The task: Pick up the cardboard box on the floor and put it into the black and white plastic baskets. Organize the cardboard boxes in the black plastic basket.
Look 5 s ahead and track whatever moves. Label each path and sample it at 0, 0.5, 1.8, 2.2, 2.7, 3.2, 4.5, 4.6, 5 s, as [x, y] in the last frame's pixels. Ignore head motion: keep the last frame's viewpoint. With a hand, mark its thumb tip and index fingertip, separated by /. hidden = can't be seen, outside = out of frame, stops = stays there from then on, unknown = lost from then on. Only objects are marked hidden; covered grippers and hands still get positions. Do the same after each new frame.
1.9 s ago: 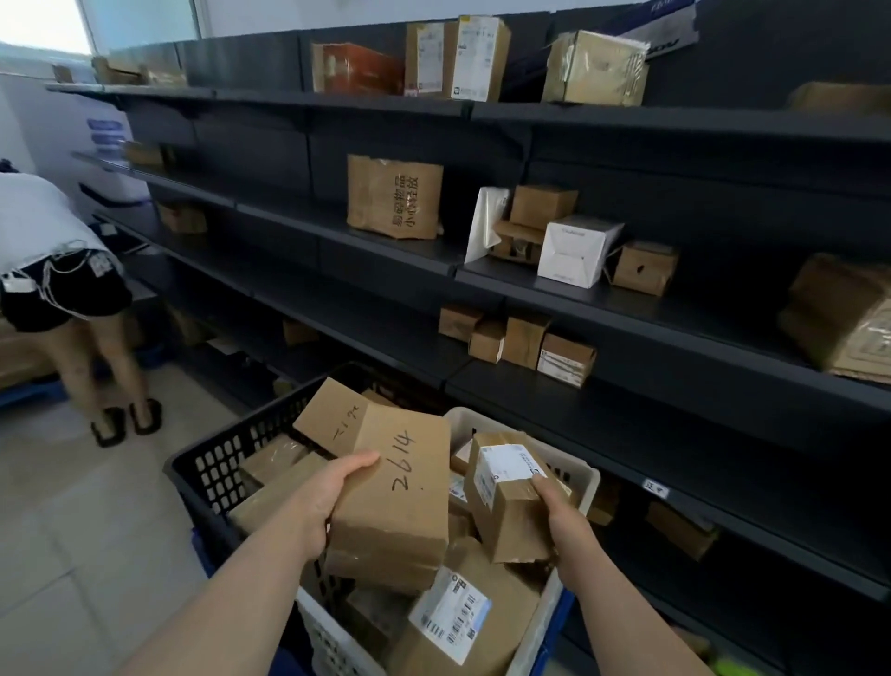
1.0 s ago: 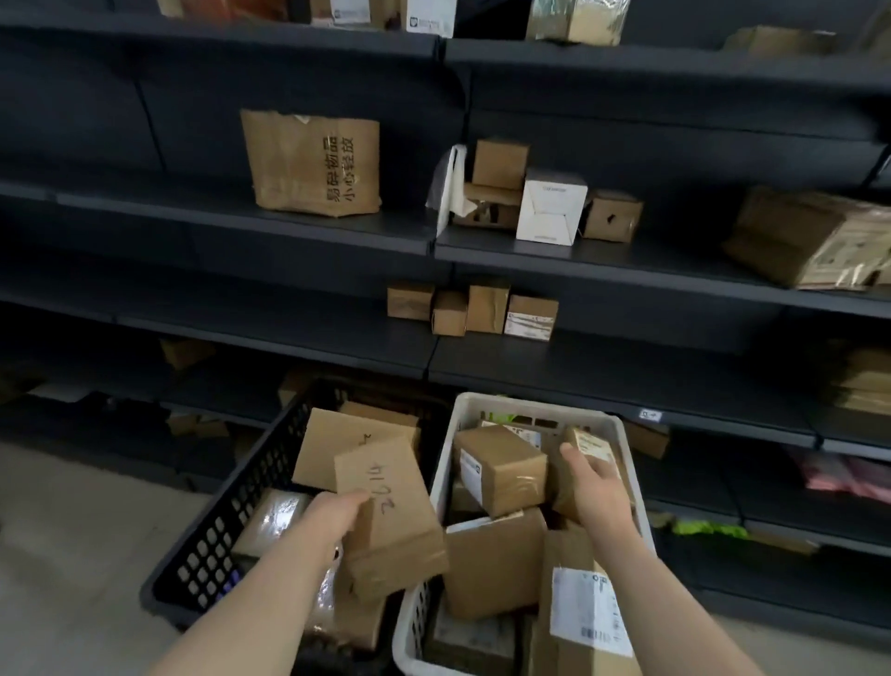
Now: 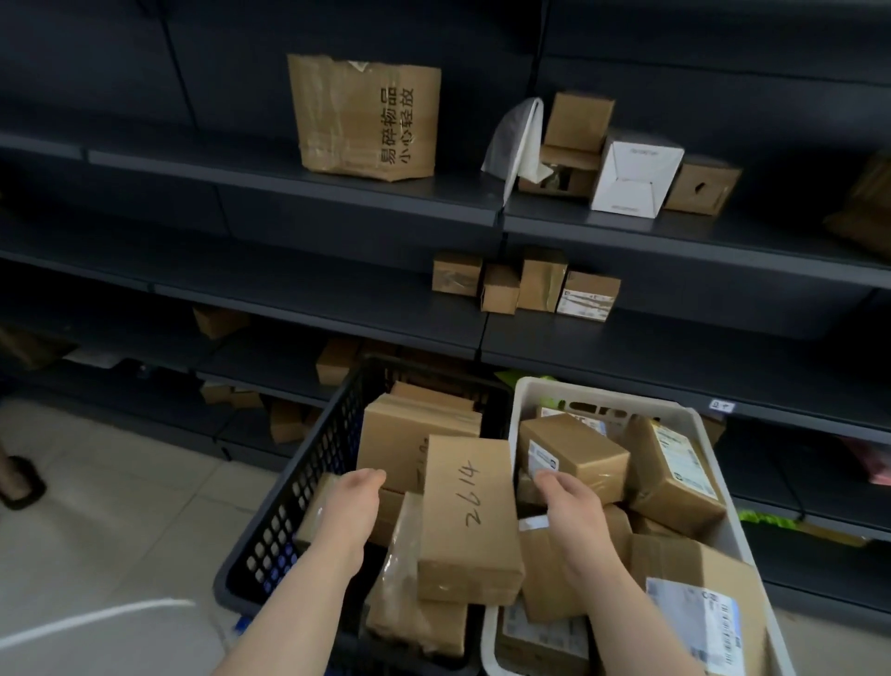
cardboard box marked 2616: [320, 512] [320, 512] [335, 512] [335, 521] [311, 546] [327, 562] [322, 511] [320, 492] [316, 500]
left hand: [379, 471]/[375, 469] [320, 404]/[324, 408] [310, 523]/[327, 524] [315, 531]/[324, 522] [323, 538]/[335, 540] [301, 539]/[311, 548] [286, 472]/[303, 466] [290, 459]/[307, 449] [302, 437]/[313, 447]
right hand: [540, 472]/[536, 468] [463, 397]/[462, 395] [356, 518]/[370, 508] [351, 528]/[369, 521] [335, 533]/[320, 540] [352, 546]/[353, 540] [363, 493]/[355, 477] [354, 476]/[356, 458] [359, 450]/[343, 452]

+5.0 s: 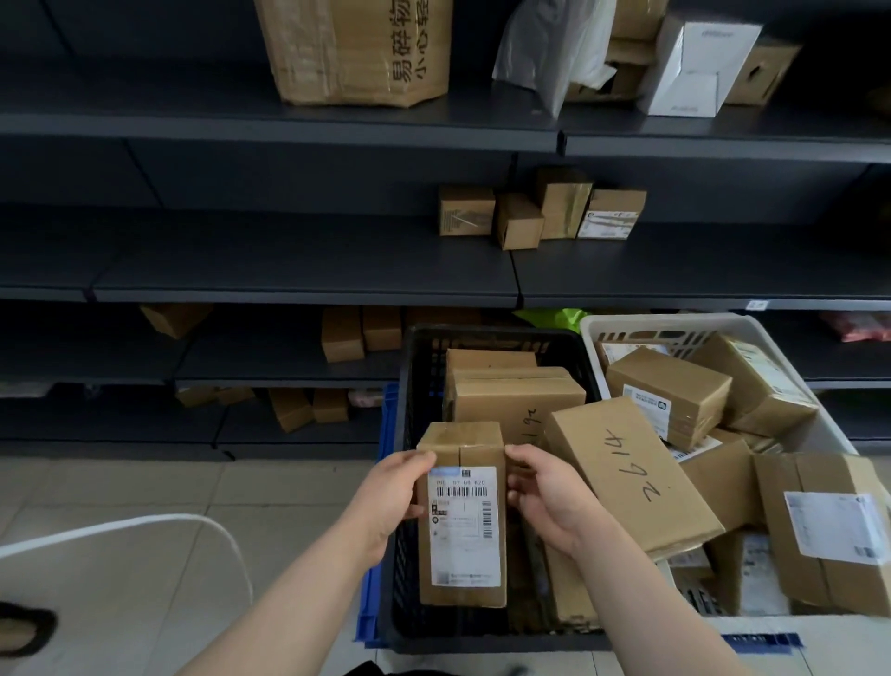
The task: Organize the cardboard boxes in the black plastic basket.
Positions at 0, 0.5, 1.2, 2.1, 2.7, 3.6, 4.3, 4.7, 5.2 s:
cardboard box marked 2616: [462, 514] [461, 482] [470, 456] [466, 542] [463, 538] [459, 541] stops
left hand: [431, 453]/[439, 458] [407, 430]/[425, 438] [459, 429]/[452, 440] [448, 520]/[436, 501] [435, 524]/[434, 496] [438, 540]/[427, 522] [452, 564]/[423, 514] [445, 559]/[416, 524] [445, 562]/[433, 535]
right hand: [503, 451]/[487, 458] [480, 430]/[495, 417] [503, 434]/[493, 438] [495, 515]/[480, 525] [485, 525]/[476, 518] [484, 534]/[472, 543] [492, 543]/[477, 549] [482, 549]/[468, 555] [487, 563]/[489, 549]

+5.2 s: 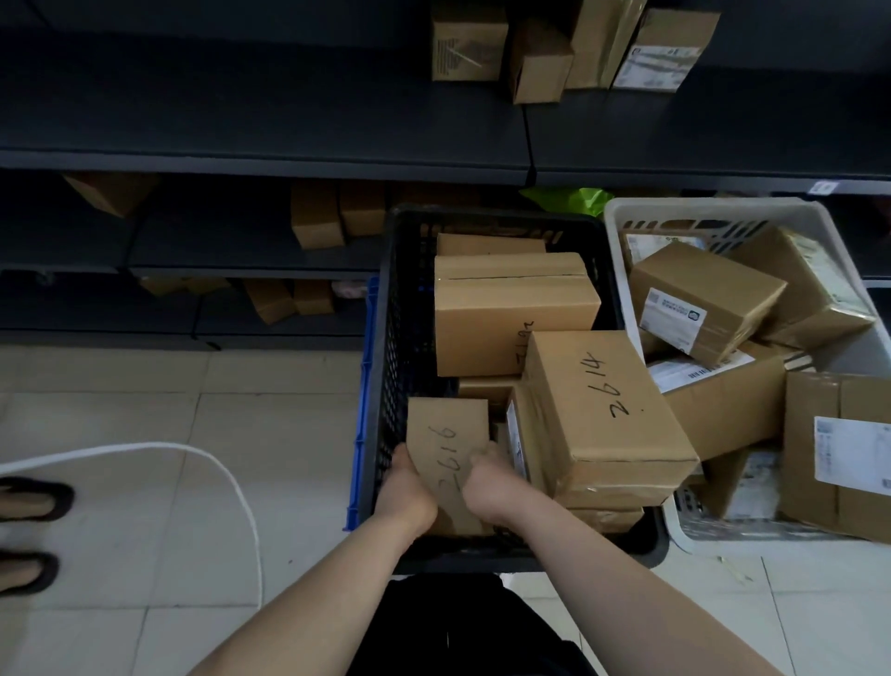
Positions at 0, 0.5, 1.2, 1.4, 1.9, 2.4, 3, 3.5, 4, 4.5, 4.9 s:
cardboard box marked 2614: [607, 414] [607, 414] [607, 414] [607, 414] [607, 414] [608, 428] [467, 449] [445, 461] [445, 465] [431, 458] [431, 458]
cardboard box marked 2616: [448, 463] [451, 460] [448, 469] [449, 470] [449, 478] [467, 511] hidden hidden hidden hidden hidden
cardboard box marked 2613: [550, 474] [550, 474] [550, 474] [550, 474] [550, 474] [550, 474] [550, 474] [550, 474] [550, 474] [574, 472] [583, 470]
left hand: [431, 476]/[419, 448] [448, 485]/[423, 446] [443, 474]/[419, 453] [440, 479]/[411, 455] [452, 436]/[448, 427] [578, 404]/[579, 418] [457, 434]/[440, 428] [445, 474]/[403, 409] [423, 479]/[407, 448] [516, 460]/[504, 434] [539, 433]/[538, 434]
right hand: [476, 478]/[479, 461] [475, 496]/[467, 447] [472, 488]/[473, 433] [482, 489]/[471, 430] [487, 438]/[479, 410] [613, 409]/[632, 396] [486, 426]/[502, 439] [484, 466]/[466, 470] [481, 487]/[473, 474] [615, 455]/[621, 445] [627, 438]/[624, 454]

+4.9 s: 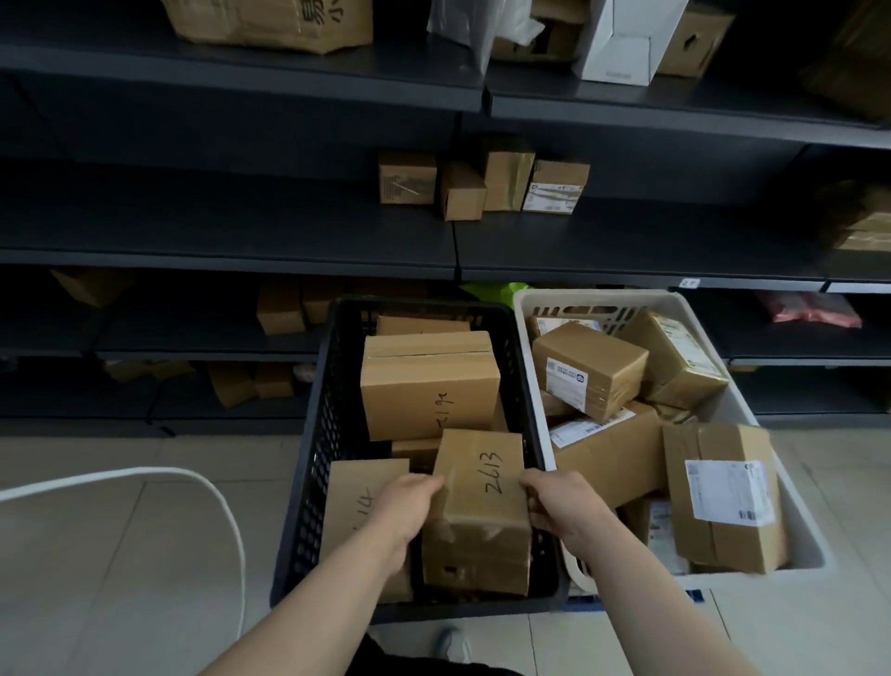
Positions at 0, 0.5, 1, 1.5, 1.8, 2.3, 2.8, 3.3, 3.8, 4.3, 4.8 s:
cardboard box marked 2613: [477, 505] [474, 462] [494, 381] [483, 349] [470, 341] [462, 336] [434, 307] [393, 280] [440, 309] [463, 399] [464, 409]
cardboard box marked 2612: [429, 383] [429, 383] [429, 383] [429, 383] [429, 383] [446, 394] [436, 371] [406, 349] [397, 328] stops
left hand: [442, 474]/[446, 478] [450, 457]/[445, 438] [446, 400]/[428, 409] [448, 381]/[432, 370] [429, 366]/[410, 355] [417, 329]/[398, 332] [391, 292]/[382, 309] [338, 270]/[338, 289] [394, 303]/[386, 317] [420, 389]/[409, 410] [426, 490]/[422, 491]
right hand: [520, 479]/[518, 493] [521, 439]/[523, 457] [532, 391]/[529, 403] [508, 364]/[508, 367] [489, 362]/[490, 362] [500, 334]/[516, 346] [478, 306]/[488, 327] [441, 268]/[455, 291] [488, 316]/[493, 327] [508, 398]/[512, 408] [499, 500]/[491, 498]

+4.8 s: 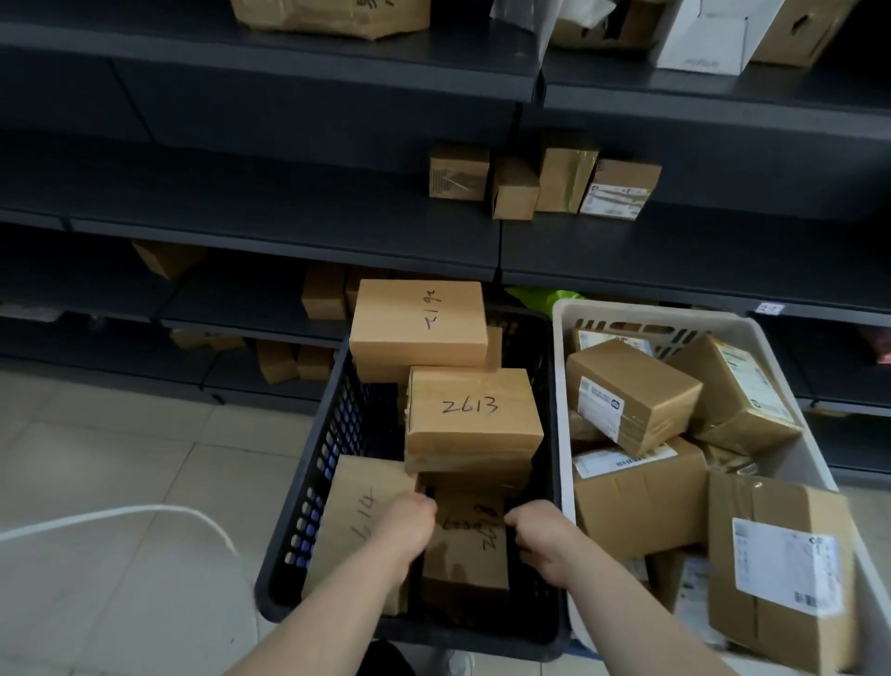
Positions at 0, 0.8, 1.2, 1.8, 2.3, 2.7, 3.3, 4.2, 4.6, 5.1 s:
cardboard box marked 2618: [466, 541] [461, 555] [466, 559] [469, 555] [478, 550] [476, 545] [475, 540] [469, 522] [453, 528] [453, 528]
left hand: [428, 501]/[426, 501] [427, 533]/[423, 520] [424, 517]/[422, 519] [435, 513]/[426, 510] [440, 525]/[438, 523] [441, 542]/[436, 515] [447, 546]/[431, 500] [447, 560]/[436, 518] [398, 485]/[389, 459] [381, 498]/[378, 477]
right hand: [506, 525]/[498, 521] [502, 549]/[490, 547] [517, 523]/[503, 529] [515, 525]/[519, 546] [521, 536]/[521, 536] [519, 541]/[525, 520] [502, 559]/[499, 520] [488, 555]/[496, 523] [446, 512]/[429, 500] [456, 480]/[440, 480]

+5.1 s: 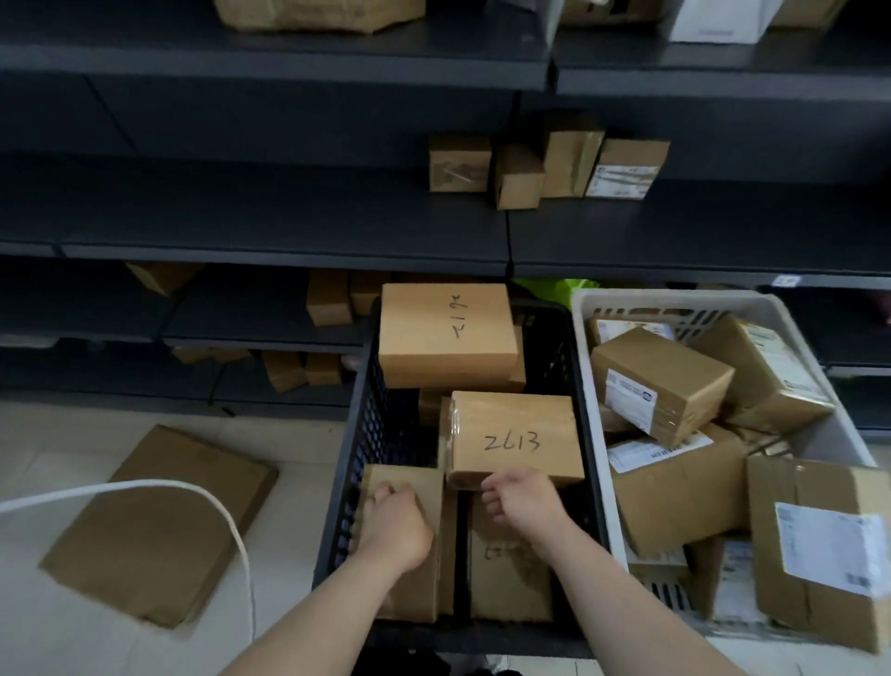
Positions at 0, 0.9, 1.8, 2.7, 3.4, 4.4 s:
cardboard box marked 2613: [512, 440] [512, 443] [512, 562] [511, 573] stops
cardboard box marked 2612: [447, 333] [447, 333] [447, 333] [447, 333] [448, 334] [503, 419]
left hand: [420, 512]/[413, 489] [457, 453]/[445, 434] [472, 545]/[466, 513] [456, 541]/[458, 495] [388, 367]/[357, 353] [444, 432]/[435, 421]
right hand: [495, 488]/[479, 489] [541, 472]/[541, 401] [539, 618]/[519, 490] [557, 551]/[539, 517] [510, 360]/[518, 334] [572, 430]/[571, 425]

